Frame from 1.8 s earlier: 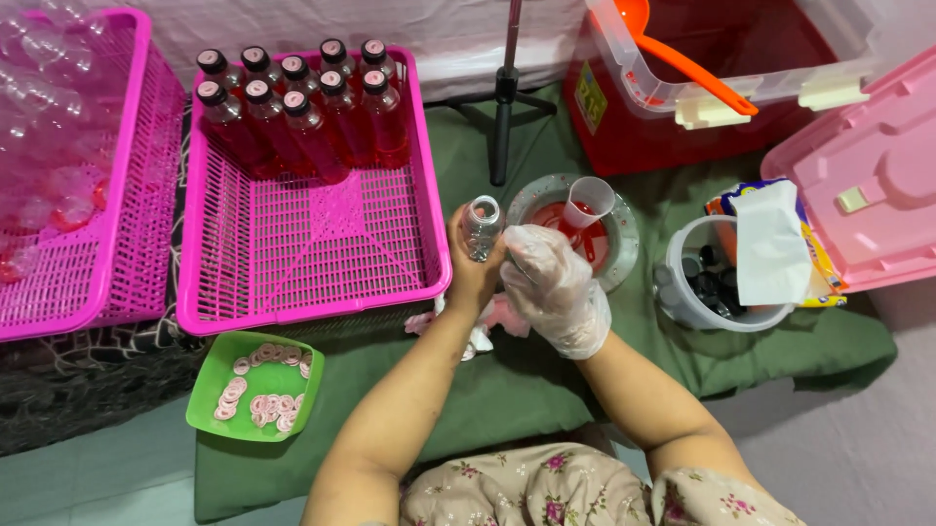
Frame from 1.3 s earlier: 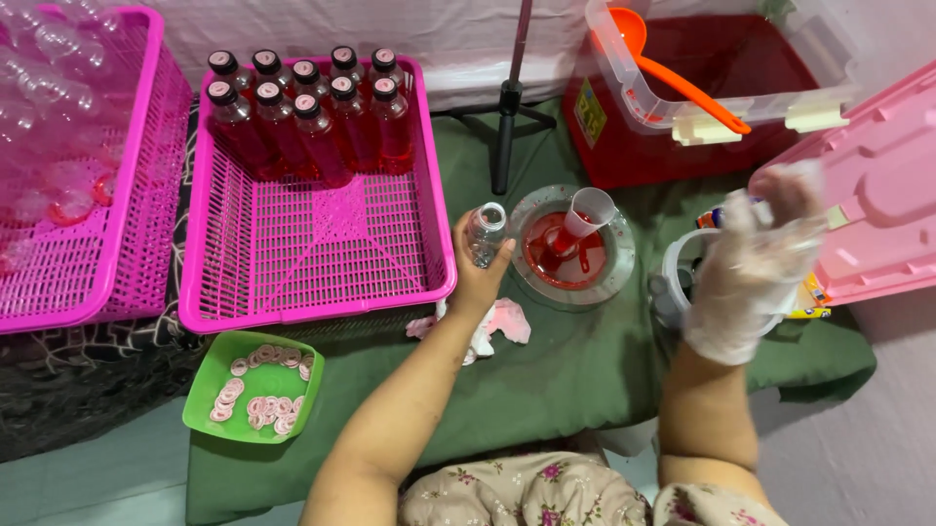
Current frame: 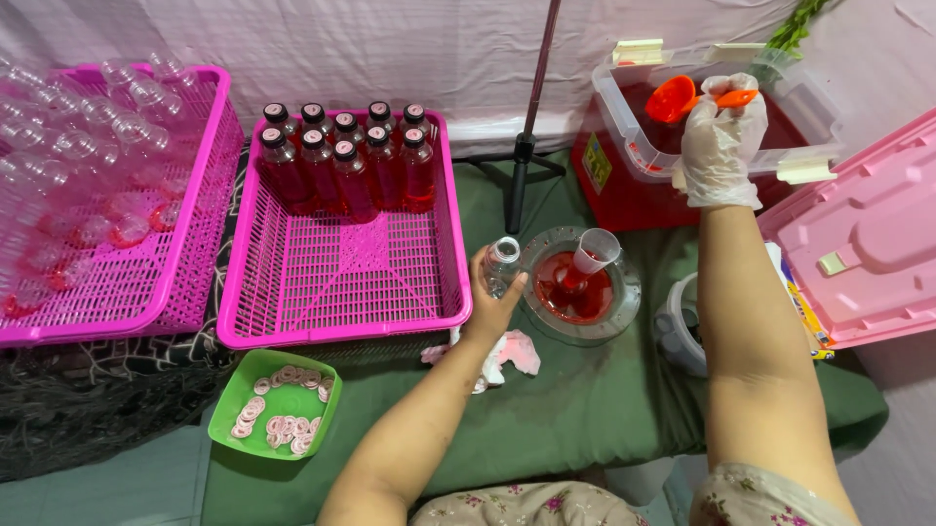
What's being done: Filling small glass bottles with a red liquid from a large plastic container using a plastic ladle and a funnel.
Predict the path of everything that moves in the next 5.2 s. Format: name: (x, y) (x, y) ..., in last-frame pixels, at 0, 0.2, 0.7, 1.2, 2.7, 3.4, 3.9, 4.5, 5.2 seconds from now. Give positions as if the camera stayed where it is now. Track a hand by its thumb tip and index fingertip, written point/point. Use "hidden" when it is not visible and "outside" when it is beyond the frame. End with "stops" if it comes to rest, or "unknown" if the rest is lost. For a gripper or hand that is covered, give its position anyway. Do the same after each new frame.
orange plastic ladle: (699, 99) (701, 106) (753, 103) (792, 132) (711, 260) (696, 268) (771, 173) (673, 139) (645, 139)
right hand: (709, 103)/(715, 88) (732, 88)/(738, 82) (816, 88)/(836, 87) (879, 129)/(912, 131) (767, 294)/(803, 299) (739, 320)/(785, 339) (863, 205)/(875, 212) (704, 159)/(722, 155) (668, 231)/(711, 206)

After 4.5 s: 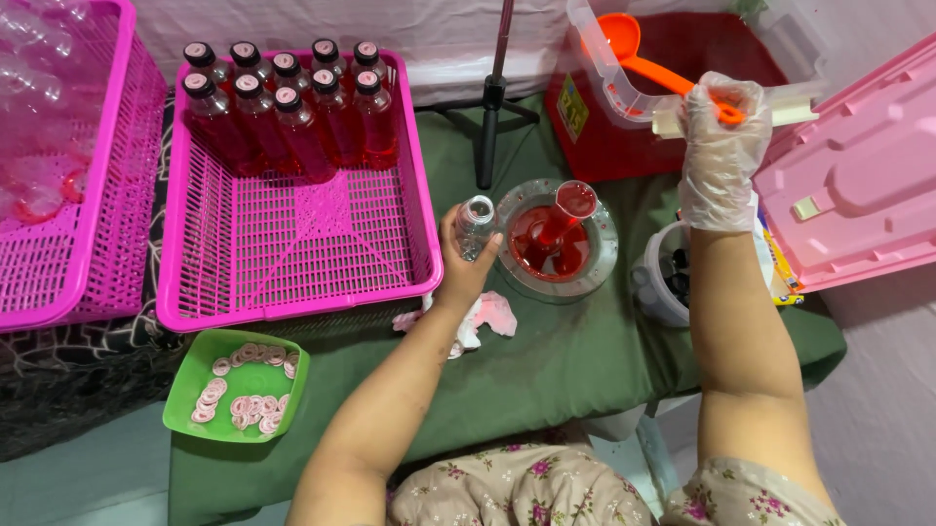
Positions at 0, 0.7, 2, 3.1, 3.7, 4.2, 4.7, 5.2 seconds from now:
small clear bottle: (474, 228) (469, 227) (498, 236) stops
orange plastic ladle: (663, 76) (637, 73) stops
clear plastic measuring cylinder: (565, 213) (565, 213) (558, 218) (542, 219) stops
left hand: (498, 240)/(464, 206) (494, 242)/(462, 206) (515, 253)/(486, 209) stops
right hand: (694, 99)/(714, 94) (657, 183)/(707, 153) (515, 229)/(556, 187) (510, 219)/(531, 190) (507, 224)/(533, 190) (516, 219)/(540, 186) stops

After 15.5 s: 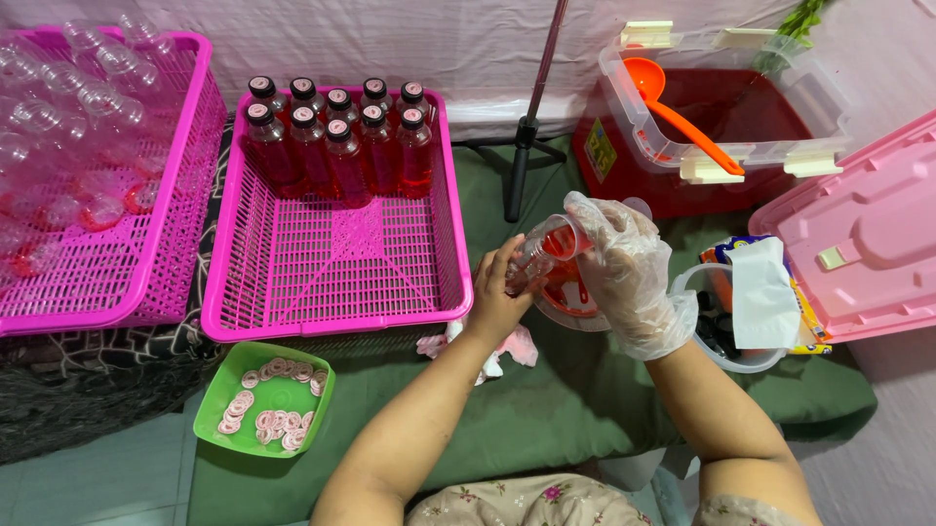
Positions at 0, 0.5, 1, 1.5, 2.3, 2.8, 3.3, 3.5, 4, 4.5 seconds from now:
right hand: (568, 235)/(571, 210) (567, 232)/(575, 216) (566, 230)/(578, 216) (566, 227)/(578, 213) (561, 227)/(578, 211) (564, 227)/(573, 215) (587, 244)/(564, 205) (561, 229)/(572, 226) (563, 224)/(572, 217) (575, 247)/(614, 207)

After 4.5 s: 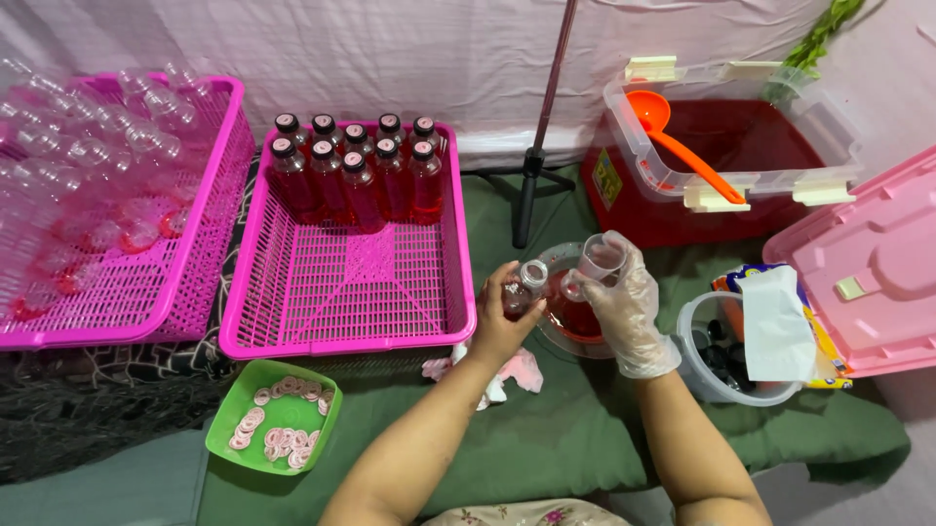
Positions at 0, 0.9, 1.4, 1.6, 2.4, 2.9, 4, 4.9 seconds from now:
left hand: (545, 306)/(516, 265) (540, 309)/(509, 275) (541, 309)/(511, 278) stops
right hand: (573, 275)/(611, 237) (567, 286)/(630, 233) (570, 285)/(633, 235) (572, 281)/(637, 236) (578, 280)/(639, 238) (576, 281)/(636, 239) (573, 286)/(645, 243) (724, 204)/(786, 198)

